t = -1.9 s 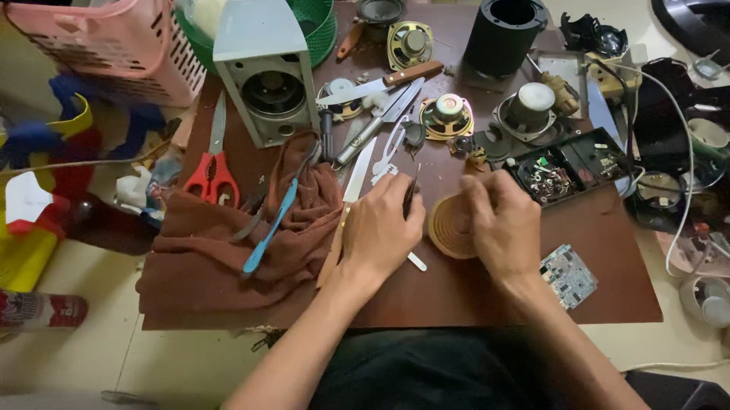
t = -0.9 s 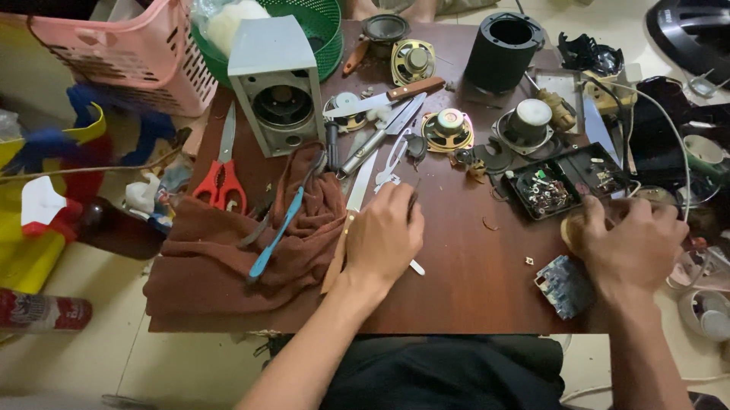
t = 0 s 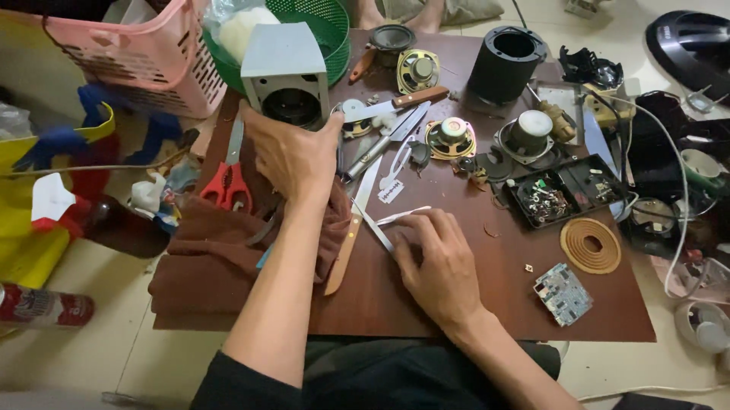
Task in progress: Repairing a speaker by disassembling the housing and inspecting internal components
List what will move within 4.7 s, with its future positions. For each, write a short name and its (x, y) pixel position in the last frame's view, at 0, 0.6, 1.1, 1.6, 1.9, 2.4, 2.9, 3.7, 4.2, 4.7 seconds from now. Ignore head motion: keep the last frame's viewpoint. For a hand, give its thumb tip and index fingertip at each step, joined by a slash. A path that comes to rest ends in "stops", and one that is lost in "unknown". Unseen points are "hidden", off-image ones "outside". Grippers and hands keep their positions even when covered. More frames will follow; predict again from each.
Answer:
gray speaker housing: (285, 77) (357, 50) (471, 149) (467, 182) (468, 185) (467, 183) (457, 181) (428, 181) (440, 181) (488, 167)
left hand: (337, 120)/(244, 105) (404, 96)/(297, 52) (520, 201)/(417, 143) (435, 188)/(422, 187) (409, 212)/(415, 215) (416, 222)/(418, 227) (430, 175)/(428, 170) (440, 169)/(374, 172) (453, 162)/(405, 163) (366, 251)/(388, 231)
right hand: (397, 235)/(400, 224) (407, 210)/(445, 148) (448, 229)/(483, 160) (456, 233)/(507, 184) (423, 246)/(518, 204) (434, 226)/(519, 193) (500, 230)/(519, 200) (474, 194)/(455, 190) (471, 195)/(450, 195) (528, 189)/(496, 178)

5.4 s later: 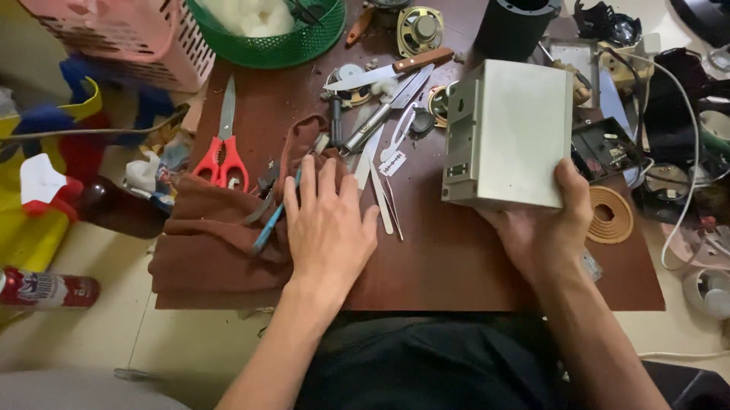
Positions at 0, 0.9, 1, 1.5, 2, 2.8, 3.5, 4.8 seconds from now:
gray speaker housing: (510, 137) (522, 129) (521, 130) (520, 129) (516, 132) (521, 132) (655, 120) (455, 153)
metal tweezers: (391, 206) (391, 206) (391, 206) (391, 206) hidden hidden (416, 181) hidden
flat metal nail file: (381, 203) (381, 203) (381, 203) (381, 203) (381, 170) hidden hidden hidden
knife with light wooden handle: (365, 165) (368, 145) (369, 145) (365, 171) stops
left hand: (372, 213)/(350, 184) (366, 181)/(373, 175) (367, 180)/(373, 174) (444, 262)/(435, 219) (433, 211)/(424, 203) (396, 203)/(409, 193) (411, 206)/(417, 201) (466, 170)/(429, 174)
right hand: (565, 157)/(523, 140) (574, 161)/(532, 149) (585, 155)/(539, 160) (581, 150)/(533, 144) (577, 150)/(526, 140) (574, 158)/(545, 132) (718, 149)/(665, 108) (504, 158)/(479, 152)

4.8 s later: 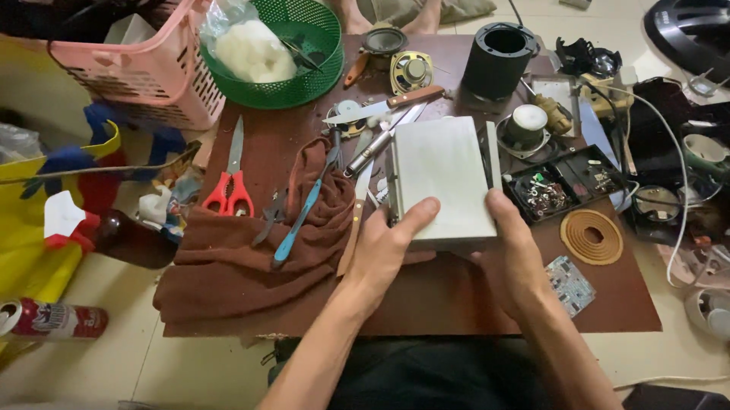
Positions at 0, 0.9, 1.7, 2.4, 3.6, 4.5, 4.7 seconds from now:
gray speaker housing: (444, 182) (431, 178) (430, 180) (411, 178) (449, 187) (490, 177) (489, 177)
blue toothbrush: (307, 206) (307, 206) (307, 206) (307, 206) (307, 206) (351, 192) (363, 199)
left hand: (450, 198)/(421, 201) (413, 192)/(409, 196) (399, 196)/(404, 195) (383, 206)/(396, 194) (428, 197)/(410, 205) (369, 216)/(349, 193) (384, 222)/(361, 201)
right hand: (487, 186)/(468, 180) (465, 182)/(453, 173) (480, 199)/(451, 184) (442, 214)/(450, 177) (473, 210)/(453, 189) (530, 209)/(494, 188) (530, 210)/(494, 187)

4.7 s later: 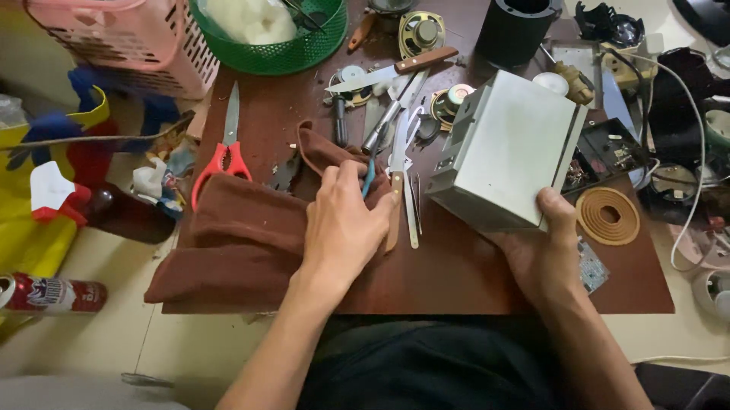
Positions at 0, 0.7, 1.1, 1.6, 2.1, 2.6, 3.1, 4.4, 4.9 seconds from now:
gray speaker housing: (508, 151) (507, 153) (507, 151) (527, 146) (517, 145) (498, 149) (495, 150) (515, 147) (487, 157)
brown cloth: (257, 233) (303, 231) (285, 225) (368, 323) (392, 322) (400, 314) stops
blue toothbrush: (370, 173) (258, 146) (229, 142) (469, 250) (420, 234) (346, 170) stops
small red-handled screwdriver: hidden hidden hidden (239, 258) (239, 258) (239, 258) (257, 204) (409, 217) (411, 232)
left hand: (392, 199)/(367, 176) (294, 162)/(293, 155) (297, 167)/(252, 172) (488, 287)/(446, 298) (455, 245)/(455, 262) (249, 227)/(252, 222) (247, 243)/(256, 236) (393, 227)/(413, 223) (410, 240)/(418, 231)
right hand: (552, 187)/(511, 162) (547, 191)/(509, 162) (548, 193)/(514, 165) (573, 185)/(532, 156) (556, 188)/(518, 155) (521, 192)/(476, 179) (550, 175)/(520, 161) (586, 171)/(525, 142) (555, 174)/(506, 154)

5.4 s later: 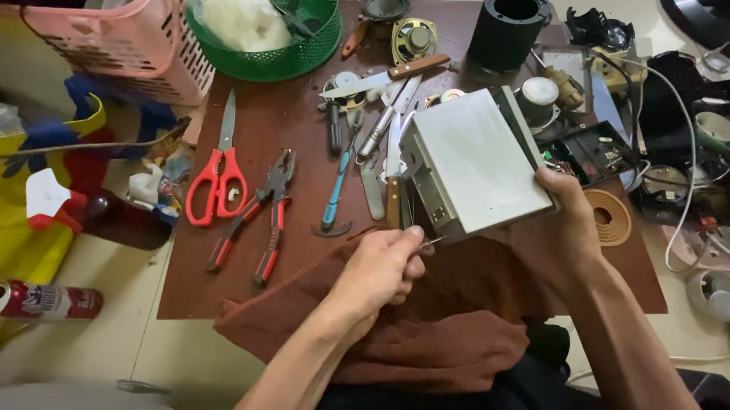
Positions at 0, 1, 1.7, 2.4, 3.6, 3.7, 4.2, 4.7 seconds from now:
small red-handled screwdriver: (420, 246) (413, 237) (398, 234) (414, 233) (393, 229) (395, 230) stops
left hand: (419, 228)/(429, 253) (426, 242)/(415, 238) (417, 229)/(404, 248) (413, 224)/(404, 243) (411, 217)/(391, 251) (407, 215)/(388, 250) (401, 211)/(400, 250) (389, 203)/(387, 254)
right hand: (542, 174)/(498, 155) (552, 168)/(495, 150) (538, 170)/(488, 158) (542, 163)/(490, 150) (538, 158)/(499, 151) (533, 160)/(499, 159) (536, 148)/(496, 149) (526, 145)/(483, 150)

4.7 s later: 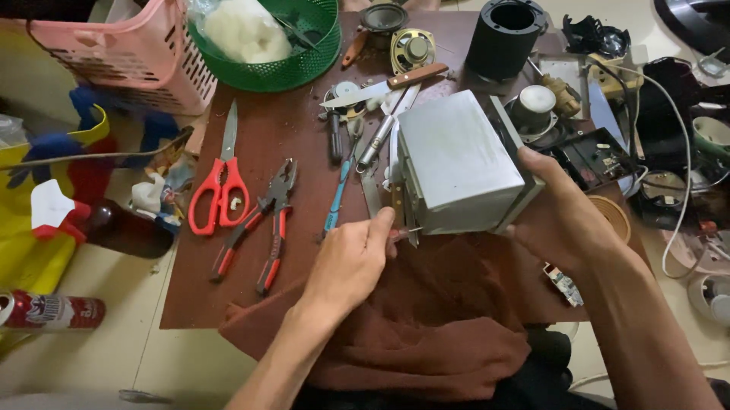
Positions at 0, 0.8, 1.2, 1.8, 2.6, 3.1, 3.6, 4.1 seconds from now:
gray speaker housing: (467, 163) (471, 163) (466, 161) (463, 159) (464, 151) (443, 137) (459, 123) (481, 144)
small red-handled screwdriver: (399, 235) (400, 224) (378, 219) (390, 220) (358, 201) (342, 241) stops
left hand: (389, 210)/(387, 261) (391, 216)/(380, 241) (393, 222)/(387, 225) (398, 209)/(388, 242) (352, 192)/(334, 189) (459, 153)/(397, 156) (460, 180)/(395, 138) (495, 205)/(419, 147)
right hand: (523, 153)/(481, 157) (528, 152)/(483, 161) (518, 150)/(472, 160) (520, 146)/(476, 153) (526, 161)/(476, 151) (486, 153)/(449, 144) (491, 172)/(455, 154) (511, 162)/(445, 147)

